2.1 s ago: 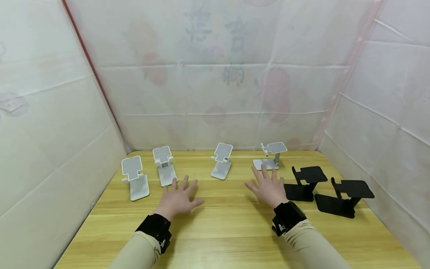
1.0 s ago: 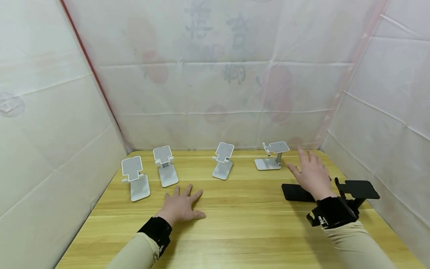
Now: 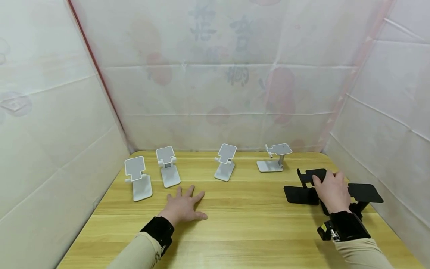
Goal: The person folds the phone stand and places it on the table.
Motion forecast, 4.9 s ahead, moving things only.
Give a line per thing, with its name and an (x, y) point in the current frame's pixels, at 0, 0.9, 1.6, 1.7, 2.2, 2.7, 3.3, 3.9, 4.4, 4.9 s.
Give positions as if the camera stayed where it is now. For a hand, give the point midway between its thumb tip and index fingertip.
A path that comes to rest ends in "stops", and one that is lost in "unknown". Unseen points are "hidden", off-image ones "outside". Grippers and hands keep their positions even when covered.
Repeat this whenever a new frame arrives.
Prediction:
black phone stand: (308, 187) (301, 183) (292, 180) (291, 180) (293, 180) (293, 180) (288, 177) (270, 168) (254, 165) (239, 165)
right hand: (320, 177) (315, 168) (298, 166) (296, 165) (302, 176) (299, 176) (294, 172) (276, 164) (260, 163) (244, 165)

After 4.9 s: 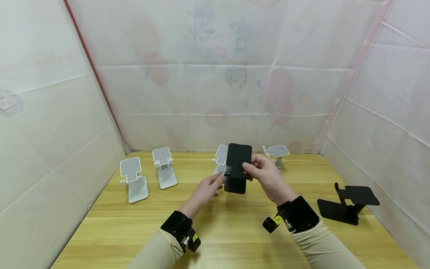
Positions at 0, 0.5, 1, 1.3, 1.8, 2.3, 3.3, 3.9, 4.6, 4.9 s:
black phone stand: (237, 168) (228, 169) stops
left hand: (221, 175) (223, 179) (219, 180) (217, 180) (215, 181) (214, 181) (216, 180) stops
right hand: (242, 167) (235, 169) (234, 173) (234, 173) (235, 173) (237, 175) stops

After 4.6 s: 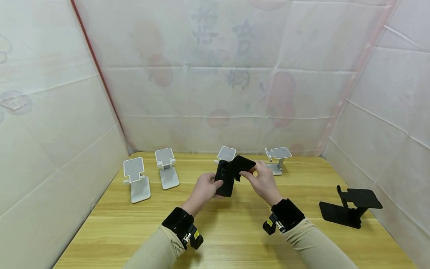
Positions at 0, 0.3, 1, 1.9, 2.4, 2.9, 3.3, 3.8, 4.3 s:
right hand: (242, 175) (242, 175) (244, 173) (243, 173) (244, 169) (244, 167) (243, 168) (243, 171) (242, 174)

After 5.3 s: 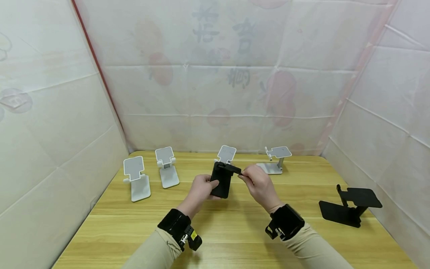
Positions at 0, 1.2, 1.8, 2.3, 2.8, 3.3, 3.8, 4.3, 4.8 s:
left hand: (216, 183) (217, 182) (218, 181) (219, 181) (219, 180) (219, 176) stops
right hand: (238, 178) (236, 183) (235, 185) (235, 186) (234, 187) (235, 189) (235, 190) (237, 188) (236, 182)

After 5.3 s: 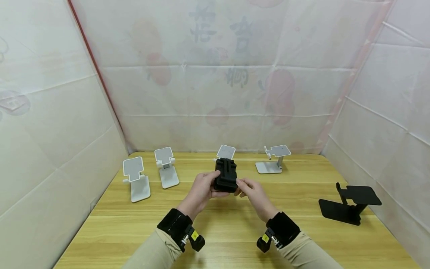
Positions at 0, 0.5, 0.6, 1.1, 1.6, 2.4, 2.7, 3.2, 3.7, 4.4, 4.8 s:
black phone stand: (226, 176) (226, 177) (226, 177) (227, 178) (230, 181) (234, 189) (241, 194) (255, 205) (267, 216) (277, 218) (281, 221)
left hand: (219, 173) (220, 175) (220, 175) (220, 177) (224, 181) (228, 193) (225, 197) (210, 195) (200, 193) (183, 193) (184, 203)
right hand: (233, 185) (232, 187) (233, 188) (233, 189) (236, 186) (241, 195) (247, 198) (262, 207) (275, 218) (285, 222) (290, 225)

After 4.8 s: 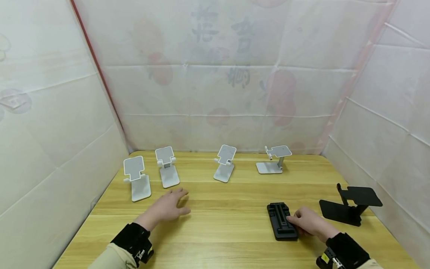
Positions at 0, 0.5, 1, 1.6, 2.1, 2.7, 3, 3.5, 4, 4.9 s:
left hand: (185, 203) (186, 212) unknown
right hand: (290, 226) (291, 227) (291, 224) (288, 194) (283, 176) (274, 166) (268, 165) (268, 163) (270, 164) (275, 168)

